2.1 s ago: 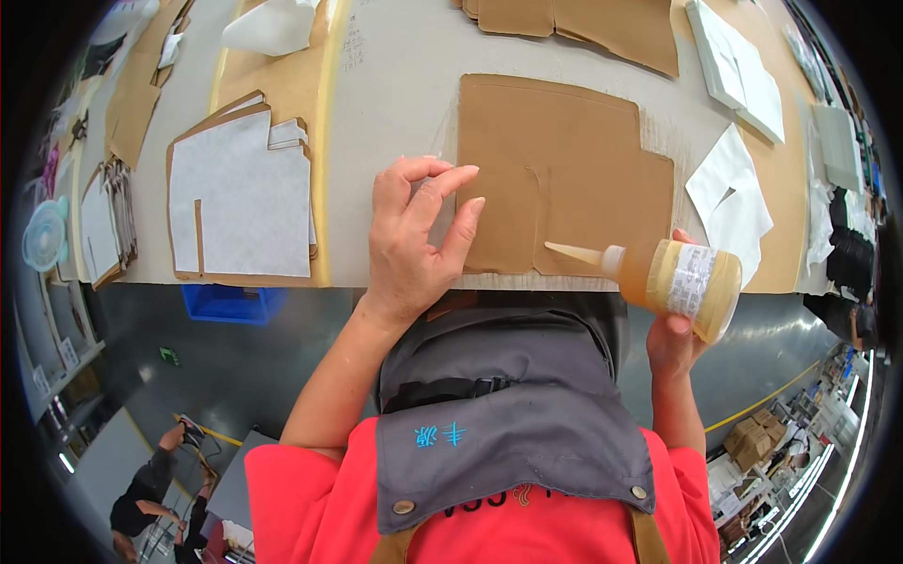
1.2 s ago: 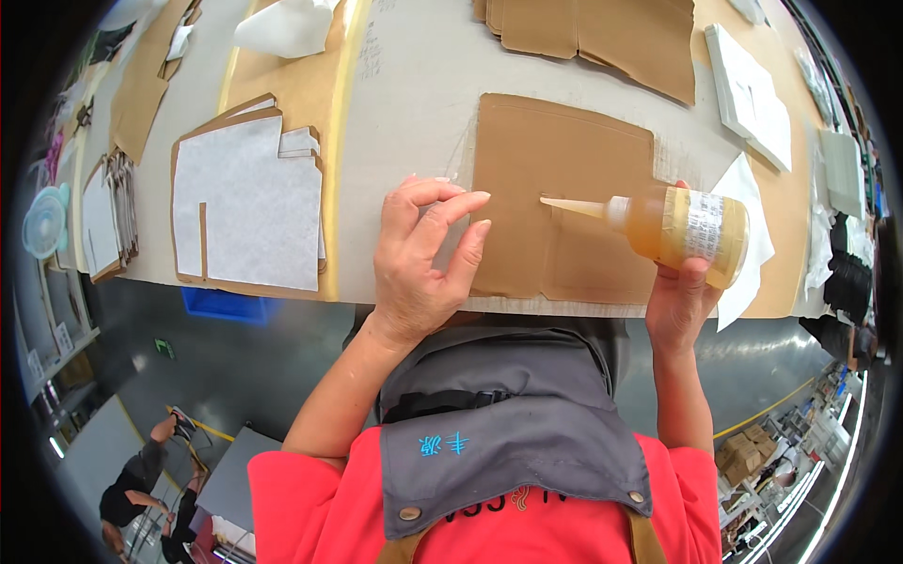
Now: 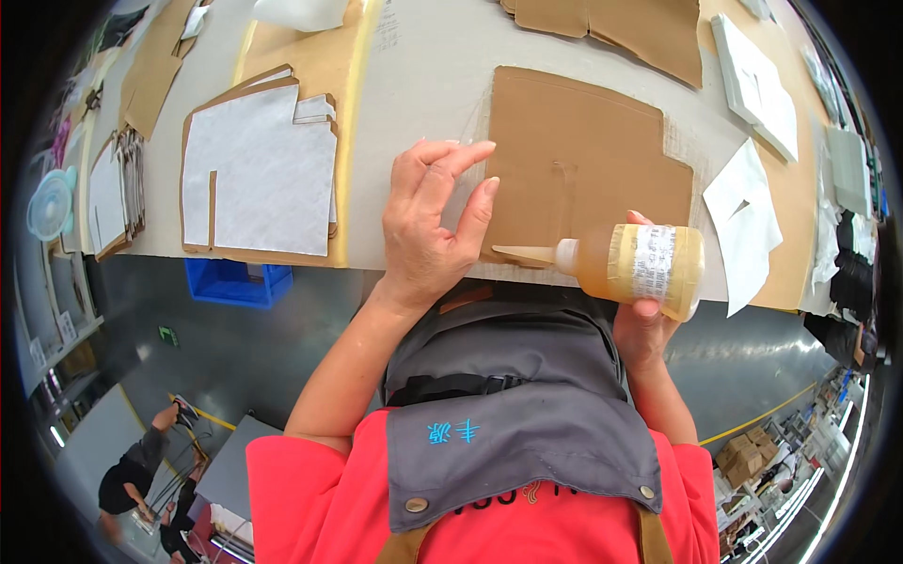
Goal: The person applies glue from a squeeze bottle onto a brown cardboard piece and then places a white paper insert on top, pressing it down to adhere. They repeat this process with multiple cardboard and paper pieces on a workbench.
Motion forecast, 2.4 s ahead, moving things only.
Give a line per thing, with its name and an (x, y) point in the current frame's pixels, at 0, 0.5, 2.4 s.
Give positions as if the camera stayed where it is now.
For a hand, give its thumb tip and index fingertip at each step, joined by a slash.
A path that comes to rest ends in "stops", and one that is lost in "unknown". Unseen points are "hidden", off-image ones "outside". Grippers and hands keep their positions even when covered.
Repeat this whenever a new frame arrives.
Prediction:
glue squeeze bottle: (635, 264) (673, 108) (834, 242)
left hand: (484, 182)/(485, 149) (469, 182)/(459, 137) (426, 182)/(422, 140)
right hand: (645, 304)/(672, 218) (712, 134)/(682, 93) (855, 237)/(839, 219)

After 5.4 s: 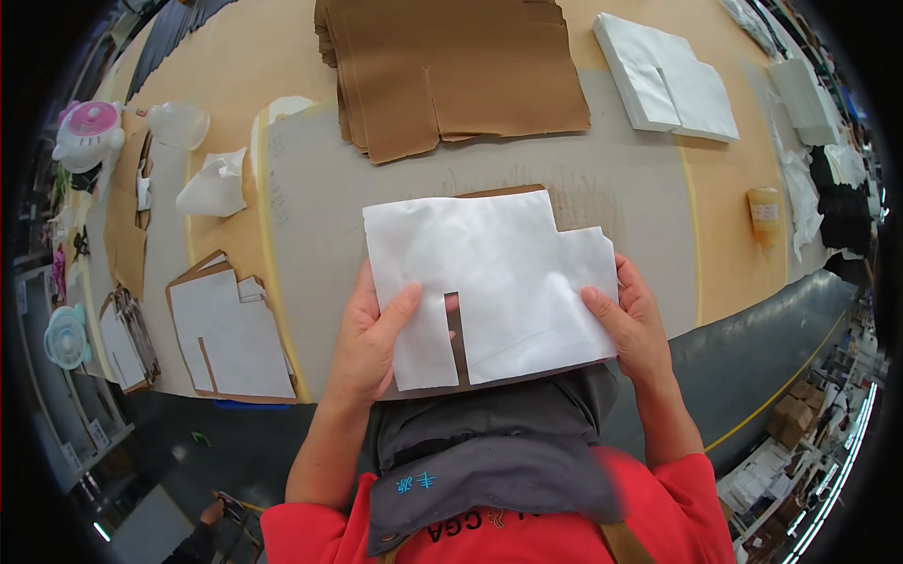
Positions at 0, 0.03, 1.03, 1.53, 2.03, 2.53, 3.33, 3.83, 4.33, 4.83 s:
left hand: (415, 284)/(407, 244) (415, 283)/(408, 243) (419, 288)/(403, 244) (417, 295)/(385, 232) (423, 293)/(401, 245) (424, 300)/(397, 245) (423, 339)/(386, 265) (422, 338)/(385, 262) (419, 339)/(379, 261) (535, 291)/(554, 260)
right hand: (586, 288)/(586, 256) (586, 287)/(586, 255) (585, 286)/(588, 253) (591, 283)/(591, 252) (593, 284)/(595, 249) (591, 285)/(593, 254) (590, 282)/(596, 253) (588, 285)/(595, 254) (587, 289)/(594, 257) (600, 299)/(618, 258)

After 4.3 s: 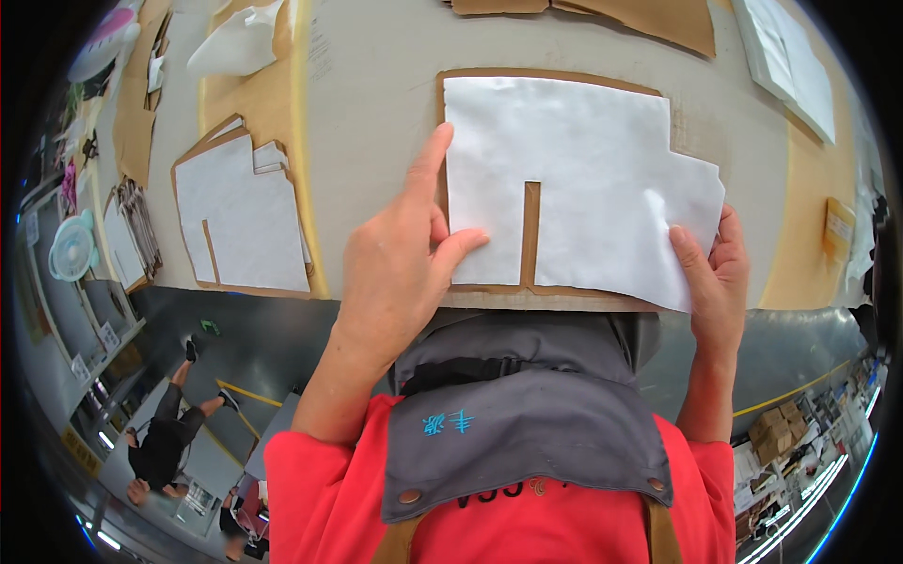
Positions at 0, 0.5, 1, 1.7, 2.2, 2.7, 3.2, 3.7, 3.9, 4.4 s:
left hand: (474, 238)/(442, 134) (626, 212)/(655, 183) (642, 229)/(672, 202) (641, 295)/(688, 255) (568, 183)/(570, 102) (552, 187)/(522, 85) (569, 257)/(562, 142) (426, 180)/(368, 115) (418, 175)/(366, 117) (433, 157)/(446, 107)
right hand: (676, 228)/(686, 195) (683, 244)/(707, 206) (676, 248)/(705, 207) (646, 321)/(667, 288) (589, 244)/(619, 157) (632, 193)/(688, 111) (599, 254)/(654, 162) (517, 128)/(523, 105) (508, 102)/(513, 98) (529, 113)/(520, 104)

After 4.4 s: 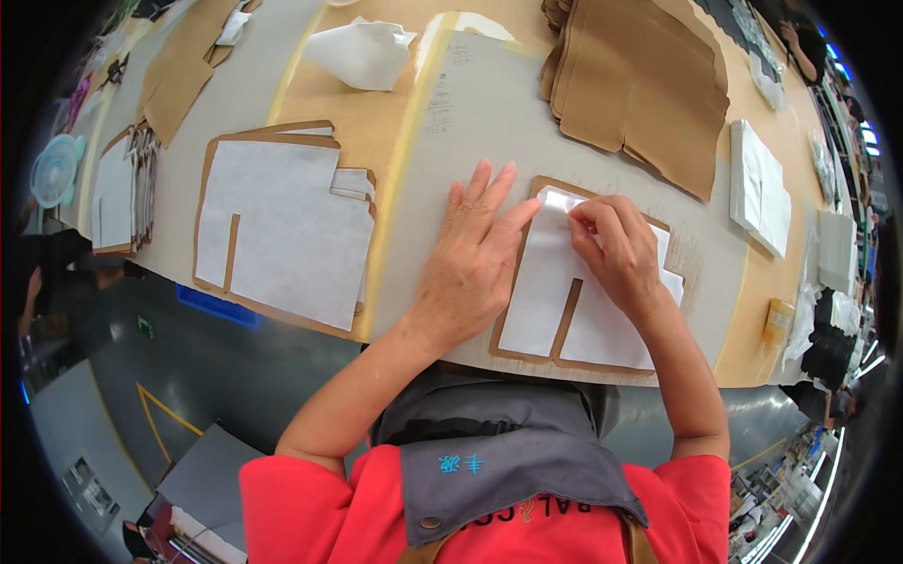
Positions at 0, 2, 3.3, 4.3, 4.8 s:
brown notched cardboard piece: (577, 288) (577, 288) (577, 288) (594, 282) (631, 323)
white slotted paper insert: (590, 285) (595, 283) (595, 283) (600, 282) (636, 322)
white slotted paper insert: hidden (714, 310) (737, 314) stops
left hand: (507, 238)/(535, 202) (592, 333)/(620, 315) (569, 267)/(576, 196) (494, 230)/(475, 164) (558, 345)/(569, 278)
right hand: (581, 222)/(583, 216) (742, 258)/(737, 239) (605, 290)/(651, 225) (606, 224)/(621, 207) (713, 310)/(718, 299)

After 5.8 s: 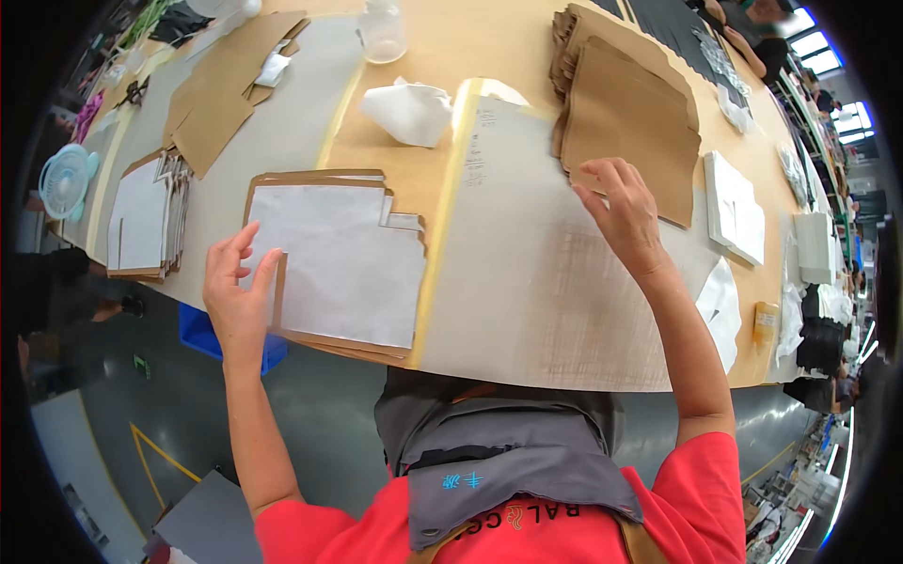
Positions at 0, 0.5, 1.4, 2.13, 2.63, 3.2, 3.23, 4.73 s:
brown notched cardboard piece: (631, 130) (636, 134) (641, 150) (751, 199) (641, 306) (619, 317) (619, 317) (604, 308)
left hand: (274, 254)/(256, 222) (394, 236)/(389, 202) (605, 106)/(590, 103) (744, 169)/(751, 154) (598, 267)/(574, 200) (572, 288)/(591, 243) (578, 294)/(603, 256) (576, 369)/(587, 364)
right hand: (577, 187)/(583, 170) (582, 186)/(585, 185) (770, 437)/(758, 381) (755, 251)/(753, 222) (691, 310)/(685, 289) (676, 322)/(704, 296) (683, 321)/(715, 296) (611, 384)/(613, 367)

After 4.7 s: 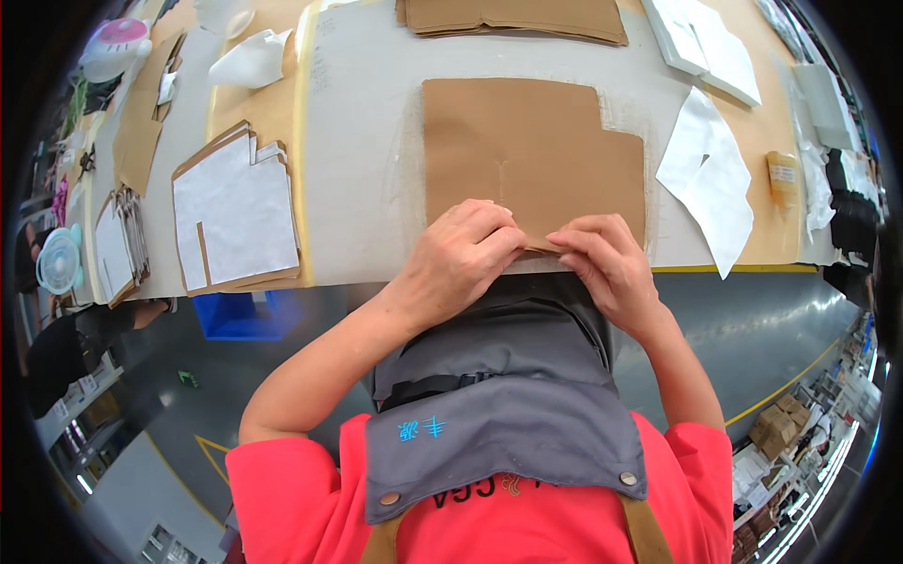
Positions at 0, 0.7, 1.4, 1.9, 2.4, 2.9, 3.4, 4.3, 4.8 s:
glue squeeze bottle: (783, 178) (783, 178) (783, 178) (782, 173) (722, 98) outside outside (656, 61) (554, 112)
crumpled white tissue: (253, 59) (253, 59) (253, 59) (253, 59) (253, 59) (253, 59) (259, 58) (297, 43) (298, 46)
left hand: (513, 249)/(520, 239) (501, 271)/(523, 252) (507, 292)/(530, 227) (526, 182)/(526, 112) (410, 120)/(398, 111) (251, 98)/(245, 77) (284, 73)/(280, 52) (292, 83)/(301, 55) (433, 219)/(430, 192)
right hand: (567, 262)/(558, 238) (557, 305)/(543, 250) (759, 206)/(783, 189) (779, 190)/(780, 182) unknown

